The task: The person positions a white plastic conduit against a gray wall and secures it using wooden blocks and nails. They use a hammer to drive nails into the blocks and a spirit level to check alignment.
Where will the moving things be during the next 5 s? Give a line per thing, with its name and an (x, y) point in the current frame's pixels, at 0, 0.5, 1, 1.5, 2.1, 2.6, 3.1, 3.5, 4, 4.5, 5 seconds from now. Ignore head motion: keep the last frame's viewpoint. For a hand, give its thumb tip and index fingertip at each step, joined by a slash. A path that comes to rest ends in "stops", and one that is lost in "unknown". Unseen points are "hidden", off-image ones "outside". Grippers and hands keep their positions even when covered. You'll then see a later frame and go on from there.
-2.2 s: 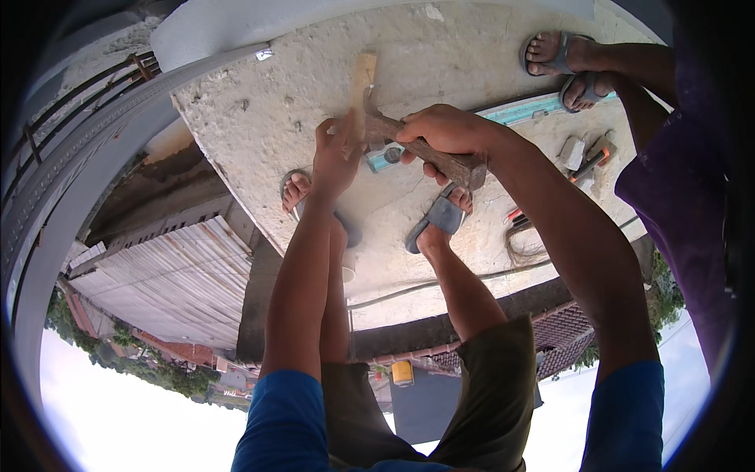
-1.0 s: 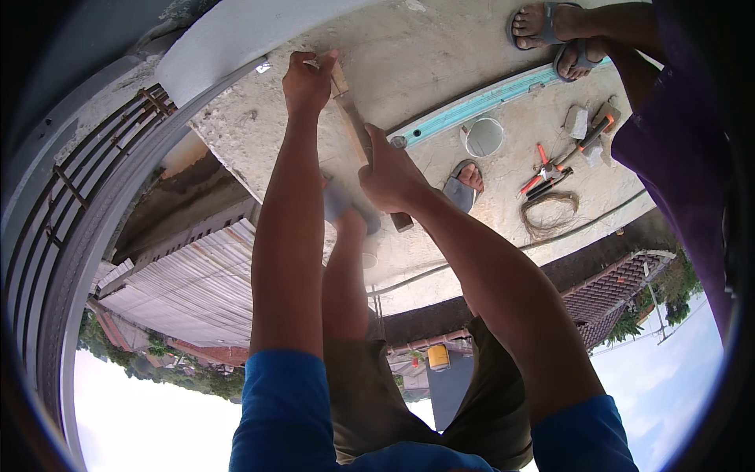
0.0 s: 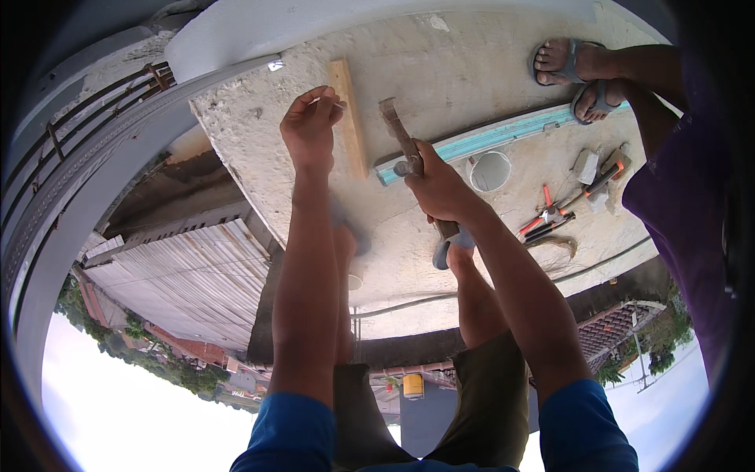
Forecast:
claw hammer with wooden handle: (412, 153) (438, 102) (380, 78) (363, 108) (370, 115) (372, 111) (410, 74) (496, 53) hidden hidden hidden
short wooden block: (350, 119) (350, 119) (350, 119) (328, 107) (328, 108) (328, 105) (332, 135) (291, 191) hidden hidden hidden
small steel nail: (335, 104) (328, 91) (321, 79) (327, 81) (333, 85) (339, 76) (341, 72) hidden hidden hidden hidden
left hand: (331, 95)/(322, 87) (317, 82)/(316, 75) (329, 75)/(327, 69) (345, 75)/(338, 70) (345, 71)/(341, 67) (341, 71)/(340, 67) (361, 115)/(335, 107) (357, 137)/(324, 128) unknown
right hand: (410, 178)/(416, 145) (456, 142)/(444, 99) (420, 103)/(384, 69) (418, 109)/(365, 116) (425, 114)/(373, 123) (423, 111)/(373, 121) (452, 99)/(419, 67) (531, 134)/(535, 65) unknown

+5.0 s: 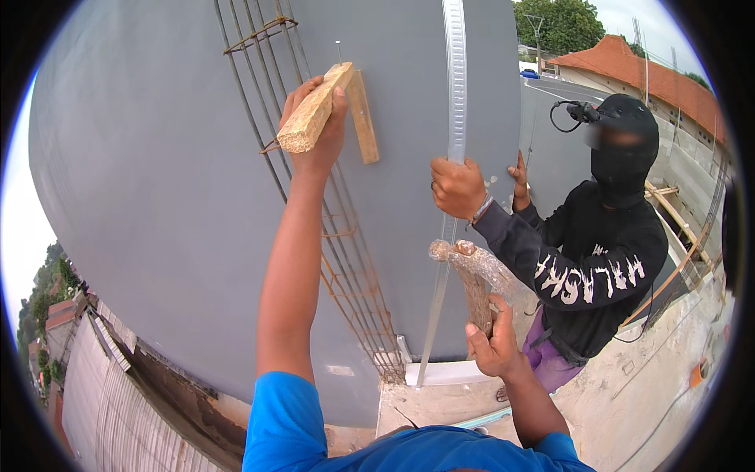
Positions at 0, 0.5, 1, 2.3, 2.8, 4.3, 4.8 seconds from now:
claw hammer with wooden handle: (477, 293) (453, 99) (370, 39) (407, 31) (468, 19) (438, 52) (393, 25)
short wooden block: (316, 109) (336, 98) (322, 88) (319, 98) (324, 97) (330, 88) (330, 87)
left hand: (343, 94)/(324, 85) (358, 82)/(337, 78) (349, 76)/(336, 75) (341, 86)/(331, 79) (354, 78)/(337, 74) (356, 74)/(341, 73) (357, 71)/(342, 72)
right hand: (472, 327)/(482, 296) (458, 155)/(476, 94) (384, 61)/(375, 24) (375, 13)/(366, 7) outside outside (383, 16)/outside

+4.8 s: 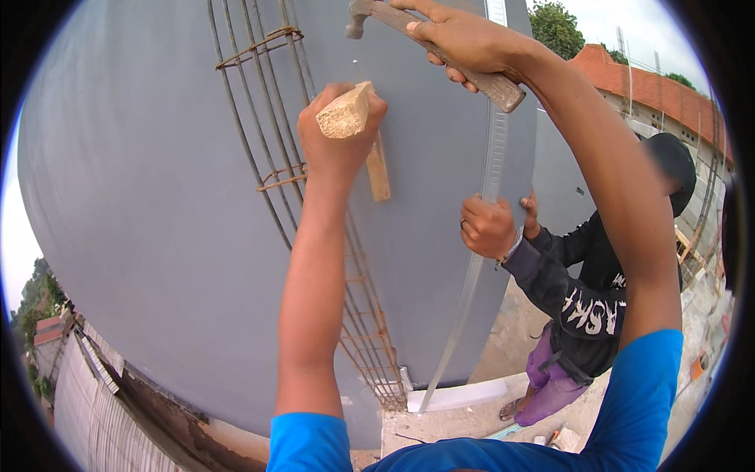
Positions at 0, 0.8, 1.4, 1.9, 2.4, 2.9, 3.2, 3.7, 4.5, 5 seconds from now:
claw hammer with wooden handle: (427, 40) (489, 88) (427, 75) (453, 59) (518, 110) (503, 101) (431, 78) (422, 80) (477, 79) (405, 65)
short wooden block: (347, 111) (345, 108) (348, 110) (336, 109) (348, 109) (360, 111) (351, 125) (356, 124) (348, 131) (357, 113)
left hand: (379, 93)/(359, 92) (379, 94)/(360, 92) (377, 97)/(361, 92) (372, 94)/(353, 92) (378, 98)/(358, 93) (383, 97)/(362, 91) (377, 104)/(356, 97) (377, 100)/(356, 97) (376, 110)/(353, 103) (383, 99)/(361, 92)
right hand: (419, 28)/(405, 8) outside (421, 38)/(413, 18) (427, 29)/(417, 14) (423, 13)/outside outside (433, 72)/(423, 55) (418, 68)/(412, 47) (434, 33)/(418, 4) (421, 76)/(401, 40)

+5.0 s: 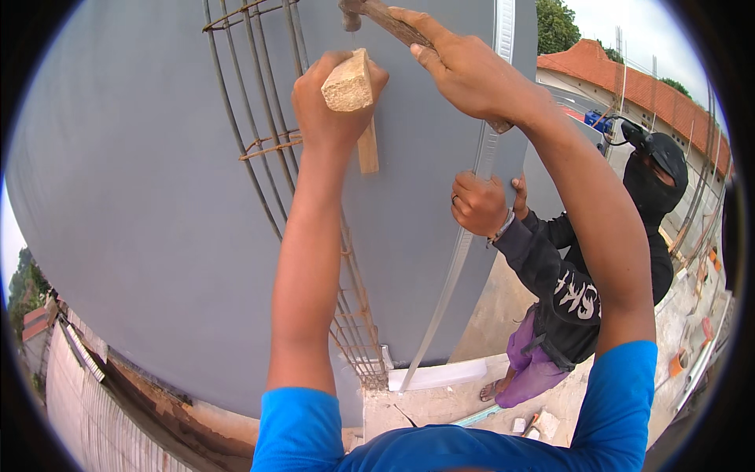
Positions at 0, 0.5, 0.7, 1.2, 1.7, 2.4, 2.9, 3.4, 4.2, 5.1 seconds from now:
claw hammer with wooden handle: (407, 33) (389, 36) (498, 74) (489, 87) outside outside (492, 55) outside outside outside
short wooden block: (349, 80) (335, 77) (341, 80) (342, 77) (337, 79) (332, 76) stops
right hand: (423, 45)/(405, 8) (421, 16)/outside outside outside outside (431, 6)/outside outside outside (423, 18)/outside (395, 36)/outside

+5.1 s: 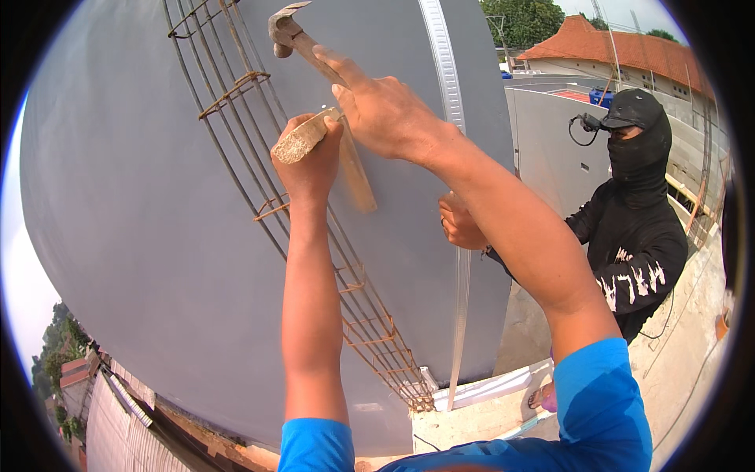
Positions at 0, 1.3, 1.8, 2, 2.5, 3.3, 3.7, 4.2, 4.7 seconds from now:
claw hammer with wooden handle: (321, 61) (530, 427) (526, 439) (498, 428) (492, 430) stops
left hand: (333, 121)/(319, 120) (371, 306)/(360, 300) outside outside outside outside outside outside outside
right hand: (342, 96)/(327, 61) (534, 440)/(537, 434) (522, 444)/(523, 447) (492, 431)/(497, 432) outside outside outside outside (572, 463)/(574, 460)

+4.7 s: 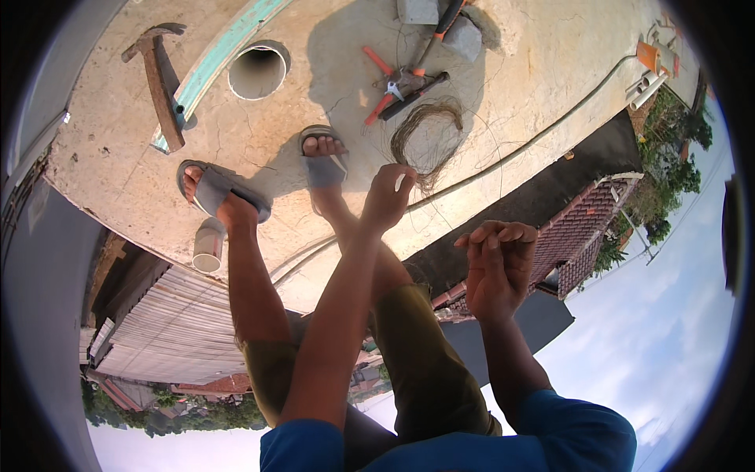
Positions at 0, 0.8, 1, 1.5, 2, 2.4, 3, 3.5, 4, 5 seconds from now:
coil of thin wire: (426, 142) (395, 159) (395, 159) (395, 159) (395, 159) hidden hidden hidden hidden hidden
thin strand of tie wire: (444, 218) (438, 261) (388, 182) (333, 125) (247, 380) outside hidden hidden hidden hidden
left hand: (413, 175)/(409, 170) (449, 271)/(444, 209) (325, 240)/(334, 246) (283, 243)/(297, 258) (253, 422)/(259, 398) outside unknown
right hand: (489, 234)/(500, 229) (451, 273)/(456, 242) (516, 182)/(523, 129) (457, 35)/(436, 19) (284, 376)/(256, 356) outside unknown

